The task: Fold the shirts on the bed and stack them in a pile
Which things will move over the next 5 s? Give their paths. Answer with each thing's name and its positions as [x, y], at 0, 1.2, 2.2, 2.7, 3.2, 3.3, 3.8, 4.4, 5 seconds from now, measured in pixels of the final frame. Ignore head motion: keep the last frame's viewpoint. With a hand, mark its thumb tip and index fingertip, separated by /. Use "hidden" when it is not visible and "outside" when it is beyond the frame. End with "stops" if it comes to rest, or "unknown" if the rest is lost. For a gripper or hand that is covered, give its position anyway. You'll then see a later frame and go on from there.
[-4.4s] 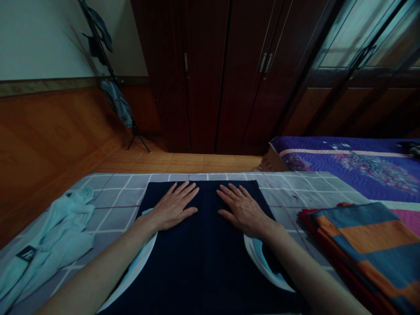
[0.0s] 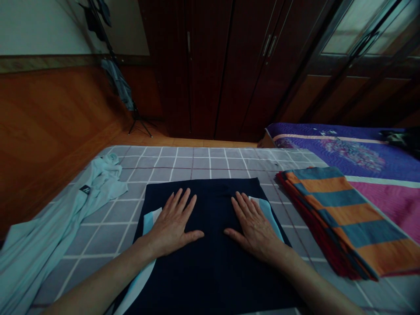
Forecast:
navy shirt with white and blue trim: [210, 238] [210, 238] [210, 238] [206, 237] [207, 235] [203, 237] [167, 234] [165, 238] [168, 234]
left hand: [201, 234]/[198, 197] [168, 246]/[171, 213] [135, 237]/[133, 227] [145, 242]/[138, 234] [127, 232]/[131, 225] [126, 232]/[131, 225] [129, 232]/[136, 221] [145, 217]/[146, 202] [145, 201]/[150, 184]
right hand: [226, 230]/[231, 199] [225, 237]/[222, 209] unknown

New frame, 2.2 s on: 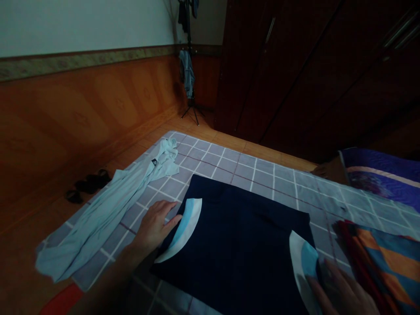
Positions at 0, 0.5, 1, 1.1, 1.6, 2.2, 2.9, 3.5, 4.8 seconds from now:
navy shirt with white and blue trim: [236, 245] [235, 247] [235, 244] [233, 245] [204, 226] [202, 228] [203, 225] [201, 241] [205, 232]
left hand: [180, 215]/[179, 205] [184, 221]/[181, 212] [177, 209]/[179, 204] [177, 209]/[179, 204] [179, 210]/[182, 201] [191, 204]/[192, 191] [191, 189]/[197, 176] [210, 219]/[216, 198] [183, 288]/[195, 279]

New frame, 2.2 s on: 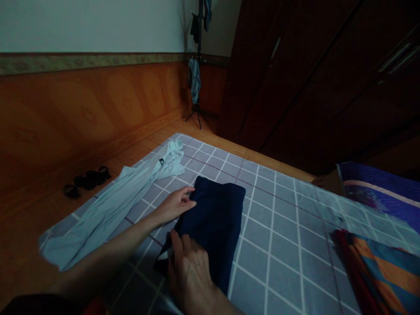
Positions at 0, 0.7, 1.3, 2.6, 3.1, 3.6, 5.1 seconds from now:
navy shirt with white and blue trim: [207, 227] [207, 225] [205, 240] [209, 232] [208, 232] [210, 227] [210, 227]
left hand: [196, 203]/[197, 191] [195, 190]/[202, 178] [213, 220]/[220, 200] [187, 284]/[199, 276] [161, 259]/[167, 268] [203, 259]/[220, 237] [227, 206]/[228, 185]
right hand: [177, 264]/[171, 233] [171, 266]/[161, 240] [221, 209]/[223, 192] [228, 300]/[219, 291] [238, 308]/[231, 309] outside/[208, 267] [213, 279]/[209, 267]

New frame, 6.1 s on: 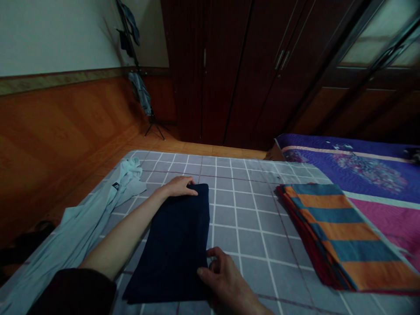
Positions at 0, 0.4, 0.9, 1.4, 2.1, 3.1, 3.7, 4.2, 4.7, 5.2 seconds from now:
navy shirt with white and blue trim: [177, 238] [178, 234] [182, 226] [267, 250] [380, 244] [371, 244] [304, 193] stops
pale blue T-shirt with black logo: [79, 227] [79, 227] [79, 227] [79, 227] [79, 227] [79, 227] [79, 227] [79, 227] [41, 263] [157, 230]
left hand: [197, 194]/[195, 187] [199, 194]/[197, 190] [197, 198]/[195, 196] [245, 193]/[240, 188] [331, 194]/[329, 181] [325, 254]/[335, 231] [327, 255]/[332, 229] [215, 208]/[216, 186] [121, 195]/[121, 189] [211, 250]/[219, 243]
right hand: [201, 269]/[203, 258] [201, 272]/[200, 258] [195, 271]/[208, 272] [298, 270]/[303, 270] [415, 268]/[406, 270] [339, 212]/[359, 201] [319, 210]/[310, 199] unknown

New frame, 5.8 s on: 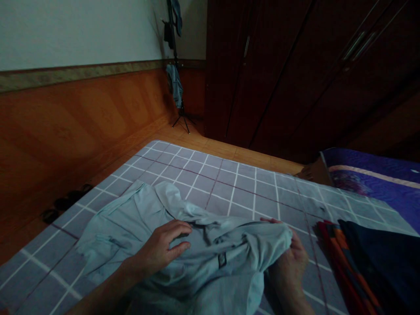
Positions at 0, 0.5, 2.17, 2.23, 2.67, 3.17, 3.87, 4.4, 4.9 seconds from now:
pale blue T-shirt with black logo: [177, 254] [154, 240] [251, 227] [266, 172] [248, 267] [210, 261] [203, 231] [200, 227] [224, 228]
left hand: [187, 243]/[193, 236] [208, 309]/[208, 254] [182, 85]/[190, 92] [172, 27]/[182, 40] [104, 226]/[122, 223] [151, 233]/[159, 229] [186, 164]/[183, 160] [186, 164]/[183, 164] [192, 155]/[190, 154]
right hand: [268, 231]/[267, 223] [210, 303]/[201, 291] unknown

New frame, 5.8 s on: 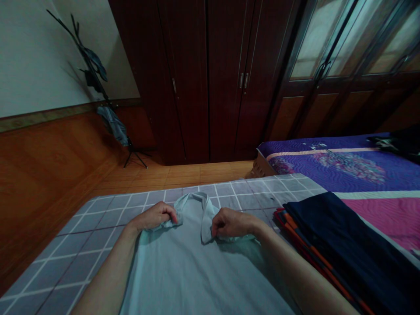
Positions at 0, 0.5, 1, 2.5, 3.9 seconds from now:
pale blue T-shirt with black logo: [197, 267] [202, 258] [204, 260] [200, 281] outside
left hand: [172, 217]/[176, 222] [146, 196]/[150, 185] [155, 199]/[160, 194] [150, 210]/[149, 197] unknown
right hand: [220, 227]/[214, 225] [250, 191]/[244, 185] [241, 188]/[242, 191] [241, 191]/[244, 185] unknown

